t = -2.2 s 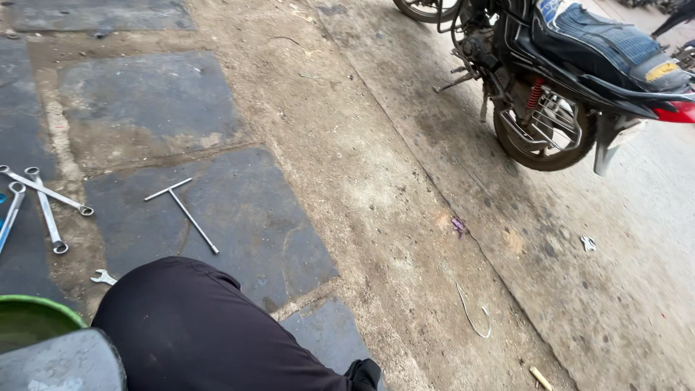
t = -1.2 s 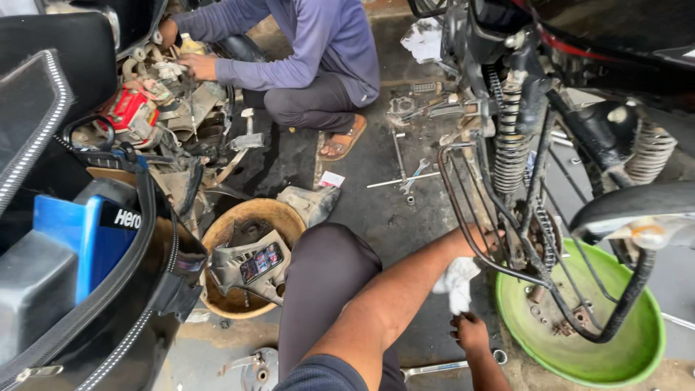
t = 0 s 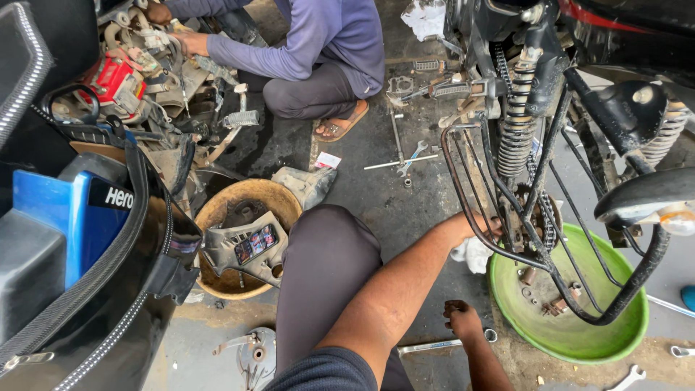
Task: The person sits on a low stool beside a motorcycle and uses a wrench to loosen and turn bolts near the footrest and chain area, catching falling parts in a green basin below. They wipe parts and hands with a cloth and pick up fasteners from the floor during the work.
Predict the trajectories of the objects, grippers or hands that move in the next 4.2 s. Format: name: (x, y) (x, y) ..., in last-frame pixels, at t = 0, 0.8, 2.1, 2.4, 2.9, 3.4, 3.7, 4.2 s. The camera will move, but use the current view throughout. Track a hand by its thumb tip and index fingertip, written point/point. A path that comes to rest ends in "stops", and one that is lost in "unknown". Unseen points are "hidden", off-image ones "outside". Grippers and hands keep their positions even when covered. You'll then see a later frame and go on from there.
white cloth rag: (472, 254) (469, 256) (459, 268) (471, 268) (439, 213) (427, 207) (443, 247) (370, 209)
left hand: (526, 214)/(530, 224) (509, 222)/(500, 230) (487, 218)/(481, 221) (501, 216)/(495, 221) (499, 203)/(485, 212) (491, 206)/(476, 209) (487, 205)/(477, 207) (419, 219)/(418, 215)
right hand: (444, 299)/(439, 297) (444, 307)/(444, 304) (451, 326)/(450, 323) (445, 331)/(451, 327) (483, 264)/(478, 262) (490, 238)/(484, 235) (491, 224)/(482, 227) (494, 216)/(492, 214)

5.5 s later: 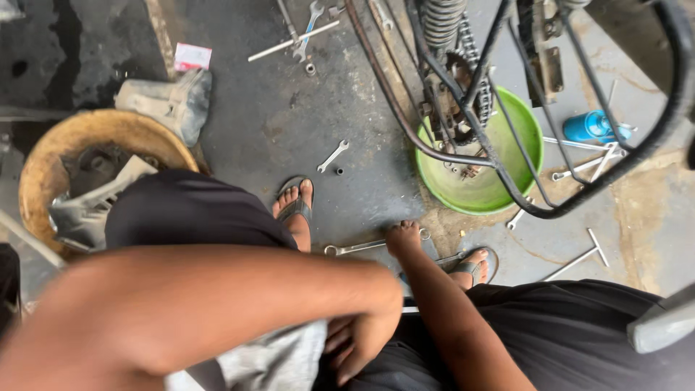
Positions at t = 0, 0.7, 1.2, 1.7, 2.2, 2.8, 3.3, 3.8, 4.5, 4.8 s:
white cloth rag: (274, 356) hidden hidden (376, 289) (376, 289) (376, 289) (376, 289) hidden hidden hidden
long silver ring wrench: (375, 244) (435, 182) (449, 188) (461, 193) (475, 198) hidden hidden (406, 213) hidden hidden
left hand: (344, 379)/(328, 353) (408, 101)/(421, 115) (420, 80)/(441, 98) (424, 85)/(412, 97) (418, 77)/(445, 104) (424, 87)/(421, 80) (450, 95)/(432, 91) (431, 105)/(439, 115) (425, 74)/(420, 91) (433, 76)/(421, 79)
right hand: (390, 236)/(392, 233) (434, 197)/(440, 201) (455, 212)/(471, 202) (492, 277)/(481, 229) (483, 296)/(455, 254) (470, 263)/(524, 163) (444, 185)/(452, 126) (440, 192)/(442, 131) (439, 193)/(445, 128) (439, 195)/(448, 126)

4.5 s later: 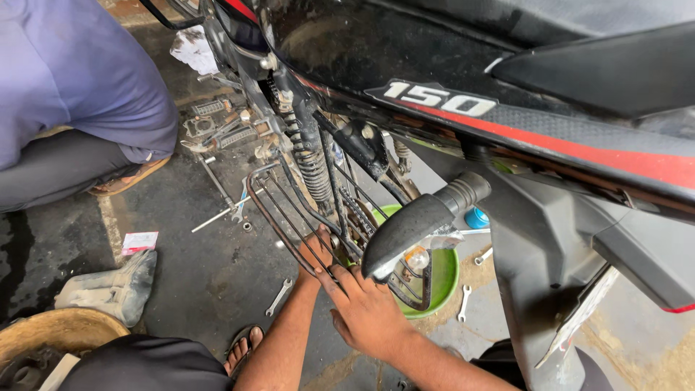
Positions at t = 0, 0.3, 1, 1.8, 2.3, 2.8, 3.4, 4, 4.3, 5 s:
long silver ring wrench: hidden hidden (343, 304) (347, 313) (355, 294) (354, 294) (353, 295) (348, 306) (346, 312) hidden
left hand: (322, 225)/(325, 236) (330, 224)/(325, 227) (327, 227)/(347, 237) (326, 226)/(342, 236) (327, 231)/(342, 256) (324, 246)/(321, 245) (347, 242)/(346, 239) (338, 252)/(325, 242) (328, 252)/(323, 251) (342, 244)/(341, 244)
right hand: (338, 320)/(323, 270) (338, 322)/(323, 268) (328, 366)/(332, 352) (345, 336)/(366, 298) (353, 302)/(357, 299) (354, 336)/(359, 319) (366, 336)/(369, 318) (367, 342)/(376, 323) (377, 333)/(388, 317) (353, 328)/(352, 290)

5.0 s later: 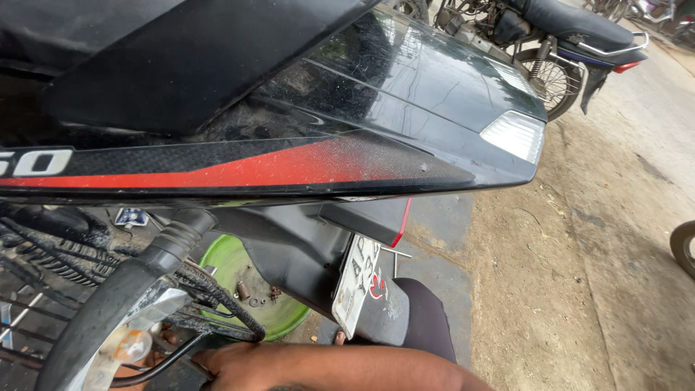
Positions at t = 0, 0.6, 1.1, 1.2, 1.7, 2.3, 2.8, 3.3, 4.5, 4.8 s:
long silver ring wrench: hidden hidden (171, 387) (198, 383) (225, 367) hidden hidden hidden hidden (210, 387)
left hand: (171, 306)/(173, 306) (171, 309)/(149, 298) (121, 330)/(138, 330) (127, 315)/(147, 314) (153, 308)/(180, 296) (162, 319)/(154, 312) (163, 316)/(160, 301) (130, 323)/(130, 328) (141, 310)/(155, 313) (139, 312)/(160, 318)
right hand: outside/(186, 357) outside outside outside outside outside outside outside outside outside

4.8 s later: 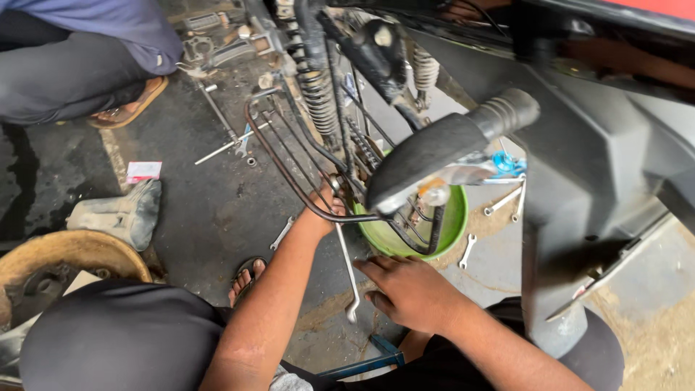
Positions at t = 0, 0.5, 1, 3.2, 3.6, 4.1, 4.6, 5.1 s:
long silver ring wrench: (346, 258) (323, 247) (300, 236) hidden (312, 236) (369, 277) (366, 248) (362, 244)
left hand: (330, 172)/(340, 186) (336, 170)/(335, 155) (296, 169)/(310, 186) unknown
right hand: (373, 299)/(357, 262) (346, 276)/(340, 225) (337, 257)/(320, 205) (356, 275)/(354, 271) (352, 302)/(349, 263) (367, 272)/(371, 247) (375, 280)/(374, 238) (388, 296)/(371, 245)

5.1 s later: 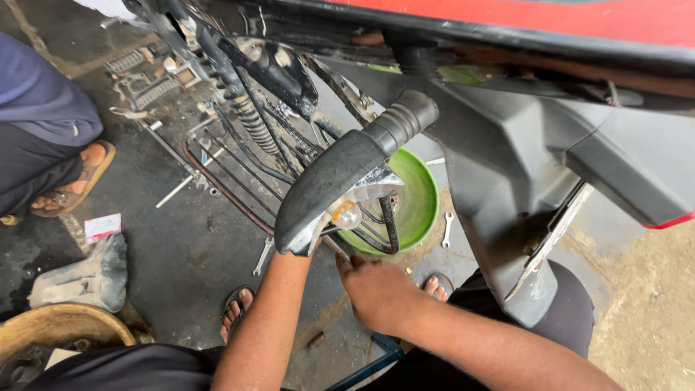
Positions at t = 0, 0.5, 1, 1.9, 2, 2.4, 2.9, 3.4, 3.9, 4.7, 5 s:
long silver ring wrench: (337, 249) (337, 250) (333, 254) (328, 261) (330, 261) (335, 262) (342, 263) (250, 227) (351, 271) stops
left hand: (318, 179)/(320, 179) (311, 174)/(310, 169) (310, 209)/(291, 181) (315, 192)/(306, 187) (311, 200)/(297, 187) (281, 195)/(276, 189) (311, 181)/(321, 181) (291, 192)/(299, 191) (307, 188)/(314, 187) (291, 196)/(299, 192) (293, 193)/(300, 189)
right hand: (368, 296)/(342, 249) (366, 297)/(341, 273) (353, 366)/(322, 351) (348, 349)/(328, 321) (347, 359)/(331, 332) (355, 360)/(337, 329) (358, 370)/(328, 341) (361, 365)/(341, 334) (360, 363)/(339, 335) (362, 364)/(344, 335) (367, 368)/(344, 342)

